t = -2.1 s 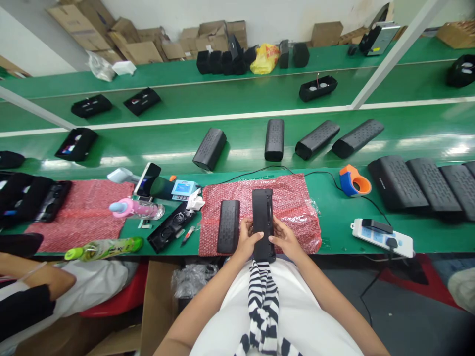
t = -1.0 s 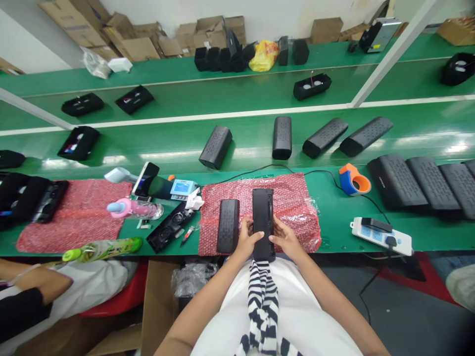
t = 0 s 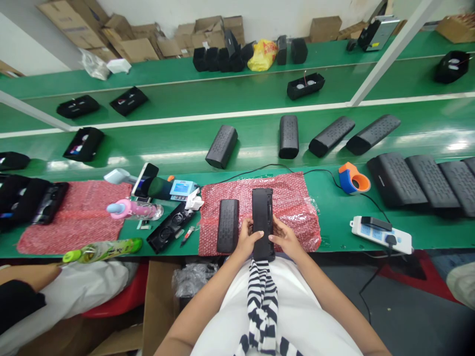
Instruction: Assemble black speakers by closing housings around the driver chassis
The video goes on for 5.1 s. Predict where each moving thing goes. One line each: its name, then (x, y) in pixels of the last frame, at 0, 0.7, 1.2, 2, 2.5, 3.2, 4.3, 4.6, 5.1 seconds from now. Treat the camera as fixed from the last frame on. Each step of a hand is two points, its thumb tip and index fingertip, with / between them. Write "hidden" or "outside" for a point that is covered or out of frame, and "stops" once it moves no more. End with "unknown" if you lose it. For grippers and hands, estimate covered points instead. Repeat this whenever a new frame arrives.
black speaker chassis with two drivers: (263, 222) (264, 223) (264, 223) (264, 222) (264, 223) (263, 222) (272, 222) (278, 222) (283, 222)
left hand: (263, 232)/(254, 224) (263, 232)/(254, 225) (263, 232)/(253, 227) (263, 231)/(253, 228) (263, 231)/(253, 229) (259, 228)/(252, 226) (253, 224)/(250, 218) (239, 221)/(236, 217) (285, 240)/(275, 217)
right hand: (269, 237)/(268, 214) (270, 237)/(269, 214) (270, 237)/(269, 214) (270, 236)/(269, 214) (270, 237)/(270, 214) (269, 234)/(268, 214) (282, 224)/(282, 220) (286, 225)/(283, 222) (288, 223)/(289, 223)

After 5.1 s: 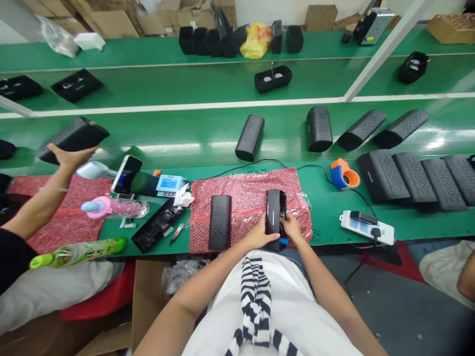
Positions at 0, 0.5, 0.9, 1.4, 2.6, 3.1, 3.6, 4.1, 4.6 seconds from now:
left hand: (277, 237)/(268, 213) (280, 232)/(265, 211) (277, 232)/(264, 210) (276, 232)/(265, 210) (275, 231)/(265, 210) (278, 231)/(268, 210) (283, 232)/(267, 209) (228, 210)/(220, 202) (230, 215)/(213, 206)

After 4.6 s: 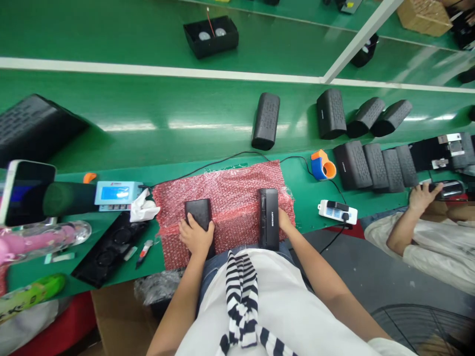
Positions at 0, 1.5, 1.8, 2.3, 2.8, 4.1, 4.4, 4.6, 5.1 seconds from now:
black speaker chassis with two drivers: (269, 219) (262, 215) (264, 211) (264, 211) (265, 211) (253, 213) (245, 215) stops
black speaker grille cover: (200, 226) (203, 228) (203, 228) (203, 228) (203, 228) (204, 238) (215, 241) (239, 229) (254, 223)
left hand: (211, 221)/(187, 215) (242, 225)/(234, 206) (276, 231)/(261, 206) (264, 241)/(253, 214) (275, 247)/(258, 213) (192, 238)/(204, 222) (201, 244)/(217, 220) (246, 249)/(227, 213) (251, 227)/(266, 226)

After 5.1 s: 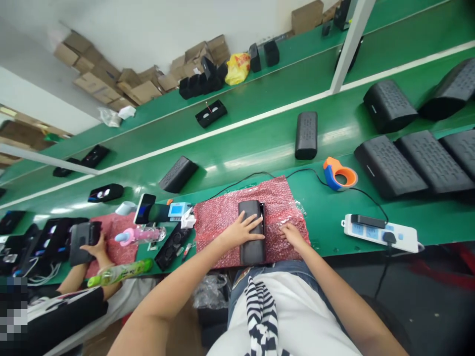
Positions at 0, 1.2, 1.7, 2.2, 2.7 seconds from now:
black speaker chassis with two drivers: (261, 230) hidden hidden (253, 234) (248, 228)
black speaker grille cover: (251, 232) (255, 229) (254, 228) (247, 231) (234, 232)
left hand: (249, 237)/(264, 238) (265, 230)/(250, 212) (266, 232)/(250, 212) (254, 233)/(238, 211) (241, 235)/(233, 216)

